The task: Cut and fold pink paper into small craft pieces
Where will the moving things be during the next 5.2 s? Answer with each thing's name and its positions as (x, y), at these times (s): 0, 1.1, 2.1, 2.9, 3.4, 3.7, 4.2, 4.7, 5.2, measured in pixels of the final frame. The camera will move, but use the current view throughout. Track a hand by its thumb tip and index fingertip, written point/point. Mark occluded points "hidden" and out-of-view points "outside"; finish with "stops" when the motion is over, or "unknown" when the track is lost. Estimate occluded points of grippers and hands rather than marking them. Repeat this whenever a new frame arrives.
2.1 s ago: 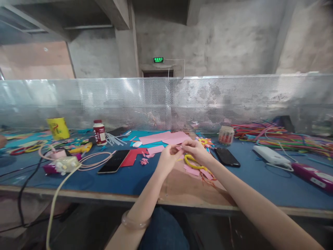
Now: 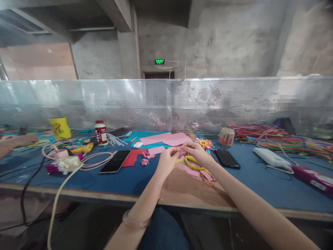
small pink paper piece: (180, 149) (179, 148) (181, 143) (185, 141) (183, 142) (181, 142) stops
left hand: (182, 151)/(182, 153) (182, 151)/(181, 152) (183, 147)/(182, 145) (185, 144)/(185, 144) (183, 145)/(183, 144) stops
right hand: (182, 148)/(183, 151) (181, 147)/(181, 150) (185, 144)/(184, 144) (189, 140)/(188, 142) (186, 141)/(184, 144) (184, 143)/(183, 144) stops

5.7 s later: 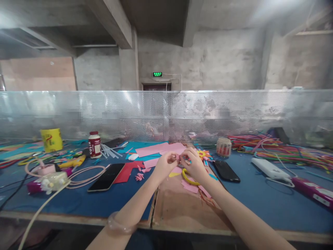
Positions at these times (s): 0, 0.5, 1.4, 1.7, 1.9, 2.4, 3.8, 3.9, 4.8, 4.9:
small pink paper piece: (178, 158) (177, 157) (176, 159) (178, 160) (175, 158) (174, 159) (173, 162) stops
left hand: (180, 161)/(180, 158) (178, 160)/(179, 158) (178, 162)/(180, 161) (180, 163)/(180, 161) (179, 162)/(178, 160) (181, 163)/(179, 161) (174, 164)/(175, 164) stops
right hand: (182, 157)/(181, 158) (181, 156)/(179, 158) (179, 160)/(179, 162) (180, 159)/(180, 162) (178, 160)/(178, 157) (177, 160)/(175, 160) (177, 161)/(174, 162) (176, 161)/(175, 164) (176, 163)/(177, 167) (176, 164)/(176, 167)

